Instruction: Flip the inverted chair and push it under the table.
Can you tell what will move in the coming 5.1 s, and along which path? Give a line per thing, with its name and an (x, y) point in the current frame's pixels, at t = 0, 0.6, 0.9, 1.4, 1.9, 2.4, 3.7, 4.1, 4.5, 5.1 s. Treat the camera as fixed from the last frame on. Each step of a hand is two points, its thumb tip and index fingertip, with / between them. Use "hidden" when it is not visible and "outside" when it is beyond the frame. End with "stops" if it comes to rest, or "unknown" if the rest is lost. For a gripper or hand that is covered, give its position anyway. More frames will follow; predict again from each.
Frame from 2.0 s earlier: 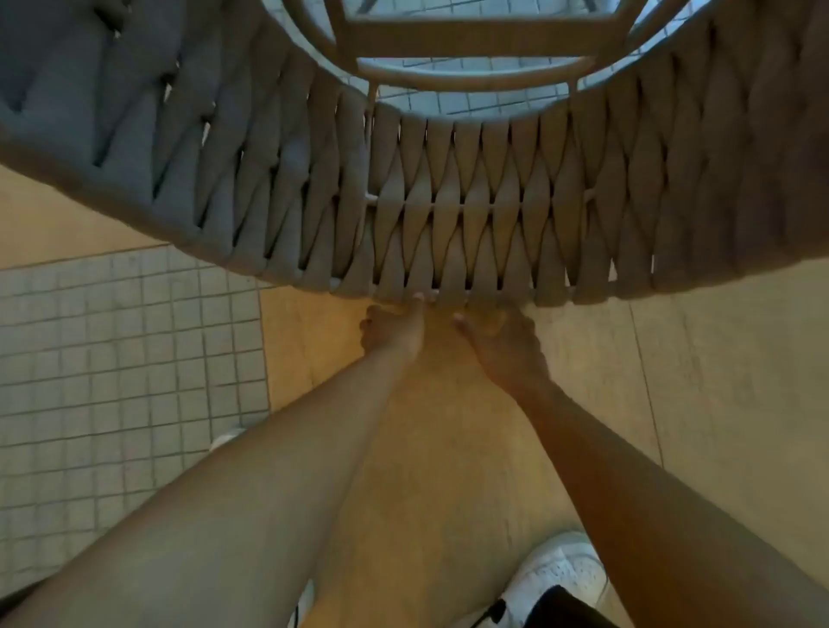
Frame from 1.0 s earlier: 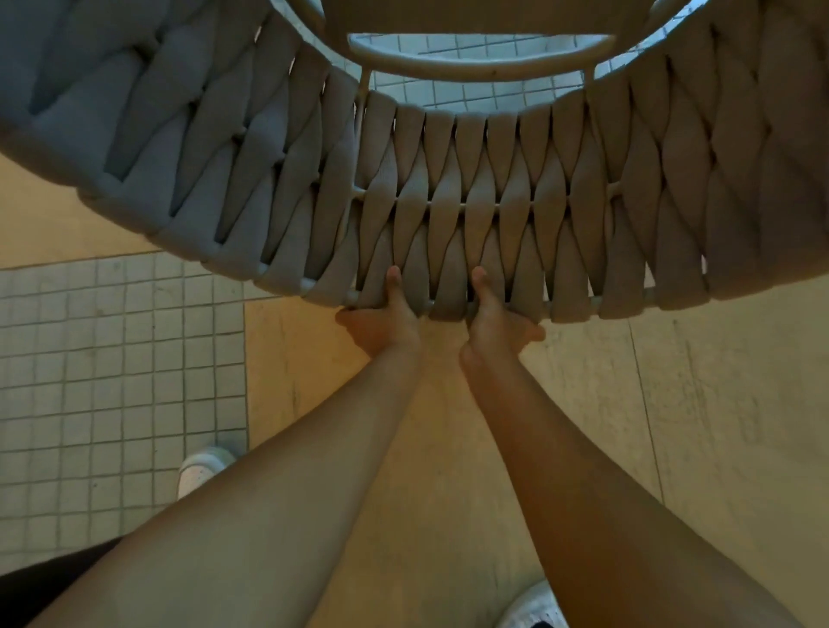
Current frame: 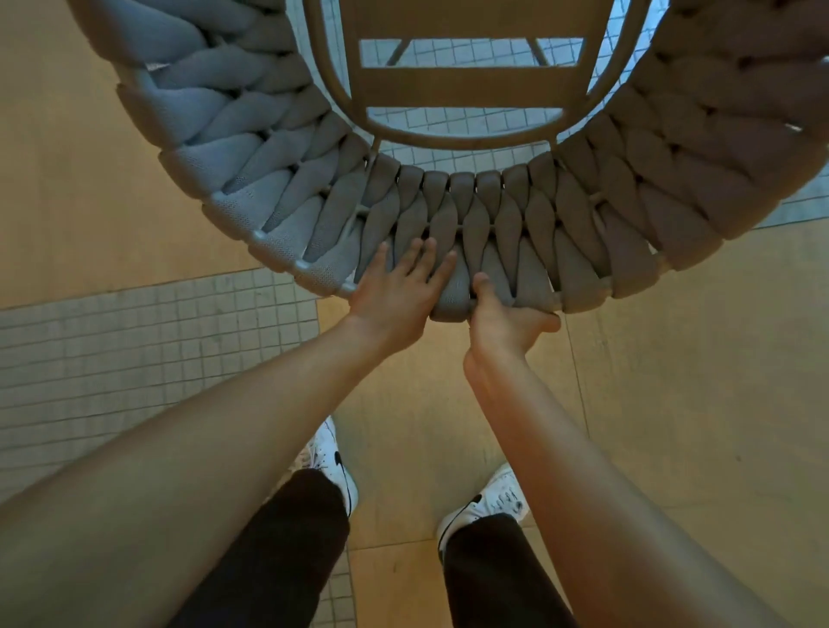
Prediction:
woven chair with bare slatted seat: (466, 142) outside outside outside outside outside outside outside outside outside
left hand: (420, 299)/(449, 245) (346, 218)/(395, 158) (265, 140)/(340, 100) (269, 28)/(332, 8) outside outside outside outside outside outside
right hand: (477, 277)/(529, 300) (436, 237)/(449, 165) (357, 156)/(380, 123) (358, 32)/(384, 6) outside outside outside outside outside outside

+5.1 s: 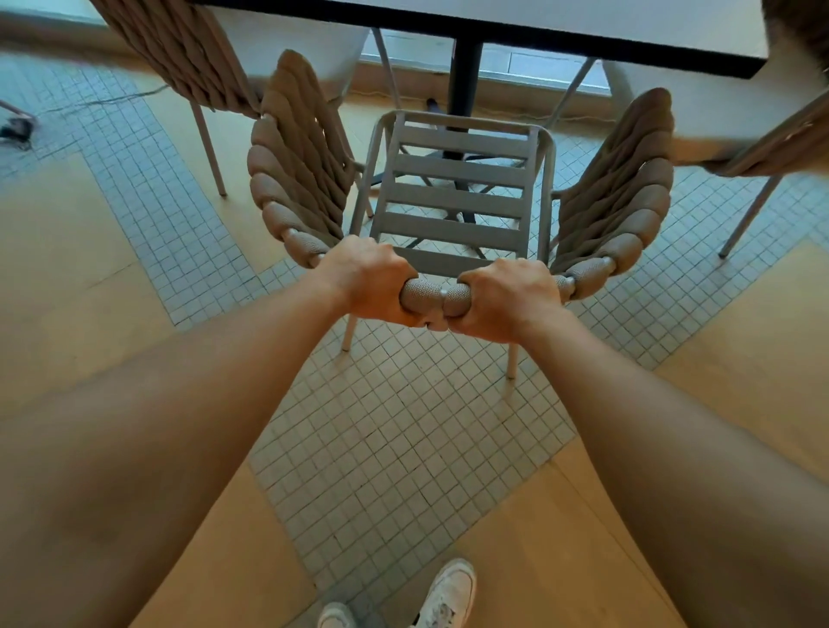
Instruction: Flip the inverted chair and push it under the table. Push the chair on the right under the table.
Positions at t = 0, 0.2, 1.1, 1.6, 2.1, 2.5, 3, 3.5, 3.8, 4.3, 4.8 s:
woven chair with bare slatted seat: (456, 210) (457, 208) (450, 204) (445, 202) (446, 202) (443, 201) (443, 198) (439, 207) stops
left hand: (434, 312)/(410, 290) (437, 314)/(410, 287) (418, 290)/(397, 276) (340, 206)/(265, 215) (336, 233)/(262, 216) (345, 227)/(315, 205) (361, 256)/(329, 216) (554, 297)/(518, 230) (795, 344)/(698, 254) outside outside
right hand: (434, 316)/(471, 304) (434, 311)/(476, 301) (431, 294)/(458, 283) (474, 250)/(574, 257) (477, 265)/(572, 273) (476, 250)/(575, 262) (476, 270)/(567, 255) (561, 345)/(642, 273) (811, 411)/outside outside outside

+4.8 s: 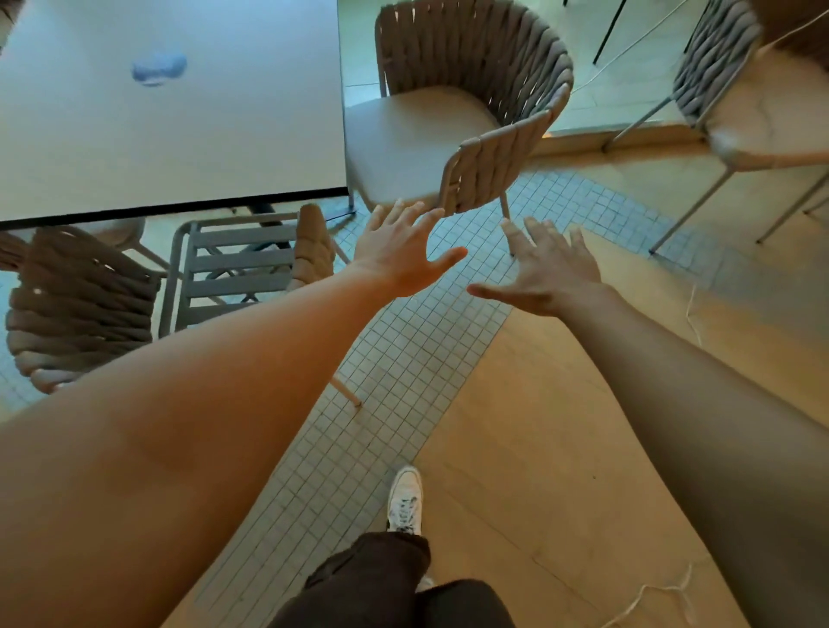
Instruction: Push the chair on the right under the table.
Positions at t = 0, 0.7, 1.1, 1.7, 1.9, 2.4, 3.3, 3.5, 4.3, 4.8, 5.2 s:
woven chair with seat cushion: (453, 123) (453, 123) (453, 123) (453, 123) (453, 123) (453, 123) (451, 106) (444, 114) (421, 119) (419, 129) (416, 132)
left hand: (462, 250)/(438, 206) (566, 157)/(529, 123) (601, 121)/(560, 95) (575, 75)/(541, 59) (572, 71)/(532, 61) (574, 108)/(534, 104) (540, 130)/(520, 136) (530, 140)/(511, 147) (531, 116)/(504, 118) (525, 133)/(504, 133) (524, 130)/(501, 132)
right hand: (468, 283)/(509, 216) (588, 175)/(599, 104) (624, 130)/(622, 61) (590, 85)/(582, 26) (581, 82)/(565, 25) (574, 101)/(522, 75) (552, 112)/(544, 117) (541, 131)/(540, 126) (526, 95)/(510, 96) (523, 110)/(521, 102) (523, 111)/(523, 101)

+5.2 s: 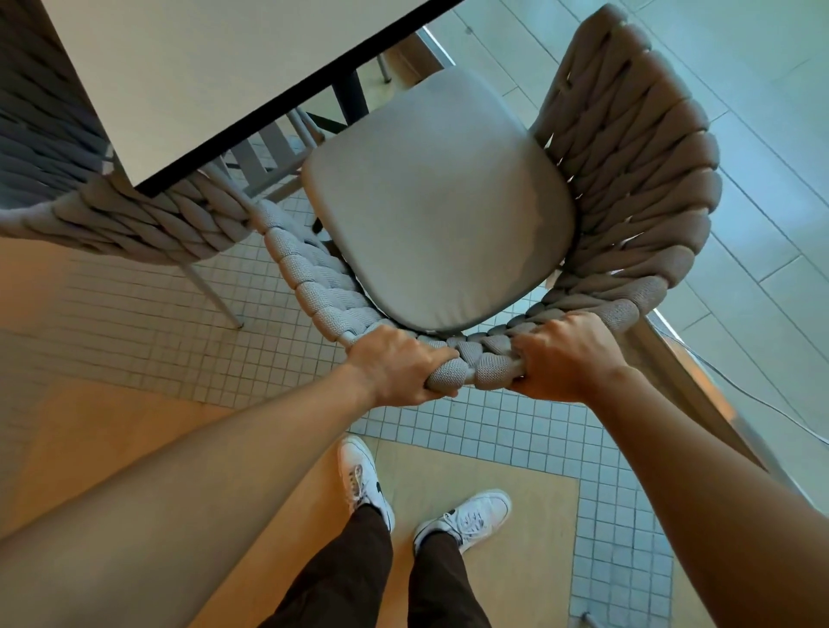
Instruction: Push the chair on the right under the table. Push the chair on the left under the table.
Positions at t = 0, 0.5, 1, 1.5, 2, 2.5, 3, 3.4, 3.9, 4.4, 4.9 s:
left hand: (455, 388)/(455, 347) (461, 388)/(458, 345) (447, 398)/(429, 344) (226, 385)/(214, 319) outside outside outside outside outside outside outside
right hand: (499, 369)/(535, 359) (484, 394)/(505, 346) (460, 412)/(491, 334) (237, 417)/(304, 320) outside outside outside outside outside outside outside

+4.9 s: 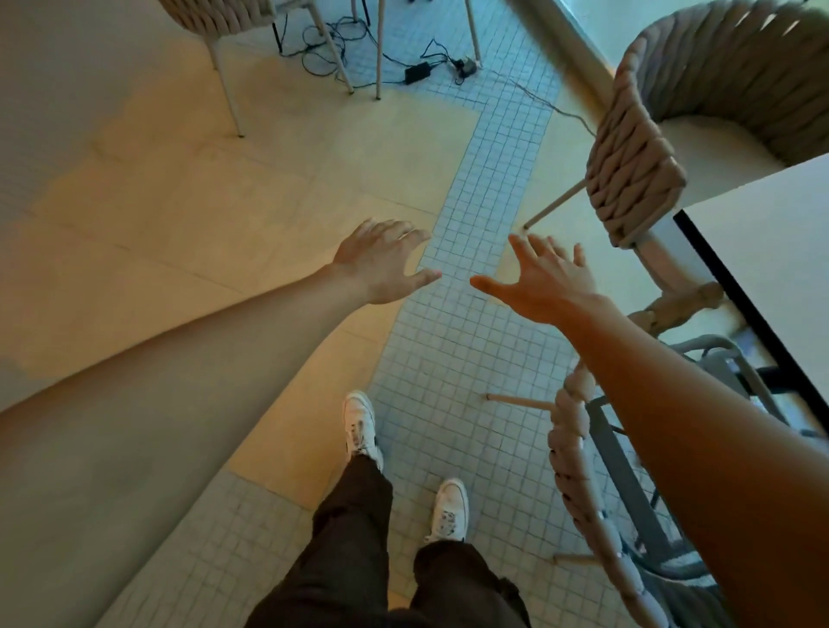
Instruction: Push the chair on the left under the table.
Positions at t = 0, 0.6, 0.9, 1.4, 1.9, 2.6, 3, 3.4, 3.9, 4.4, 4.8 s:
woven chair with seat cushion: (700, 136) (700, 136) (700, 136) (700, 136) (700, 136) (700, 136) (700, 136) (730, 98) (733, 104) (738, 116) (740, 117)
left hand: (438, 269)/(424, 230) (474, 145)/(478, 115) (523, 95)/(531, 69) (592, 29)/(599, 9) (604, 9)/outside (640, 8)/(668, 13) (627, 47)/(665, 59) (623, 53)/(655, 70) (640, 58)/(644, 69) (648, 53)/(663, 72) (659, 48)/(671, 61)
right hand: (474, 279)/(513, 230) (494, 163)/(550, 141) (543, 115)/(597, 101) (601, 61)/(649, 48) (595, 40)/(645, 49) (612, 58)/(663, 69) (609, 62)/(653, 79) (623, 53)/(641, 80) (631, 61)/(638, 83) (626, 76)/(632, 95) (637, 69)/(642, 89)

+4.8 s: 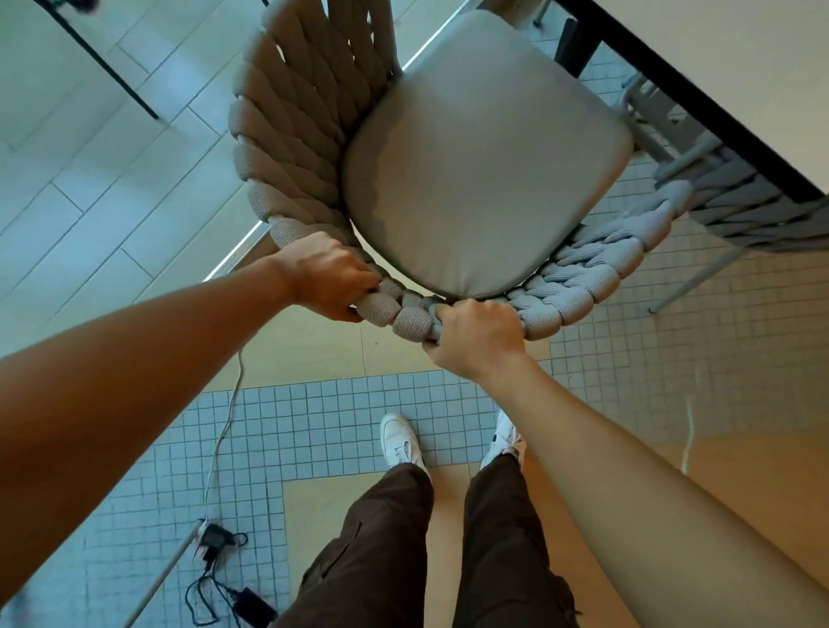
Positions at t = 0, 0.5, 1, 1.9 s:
left hand: (367, 315)/(376, 287) (386, 303)/(400, 269) (389, 304)/(395, 278) (480, 343)/(469, 296)
right hand: (423, 335)/(442, 313) (432, 324)/(458, 310) (421, 339)/(464, 324) (483, 338)/(519, 311)

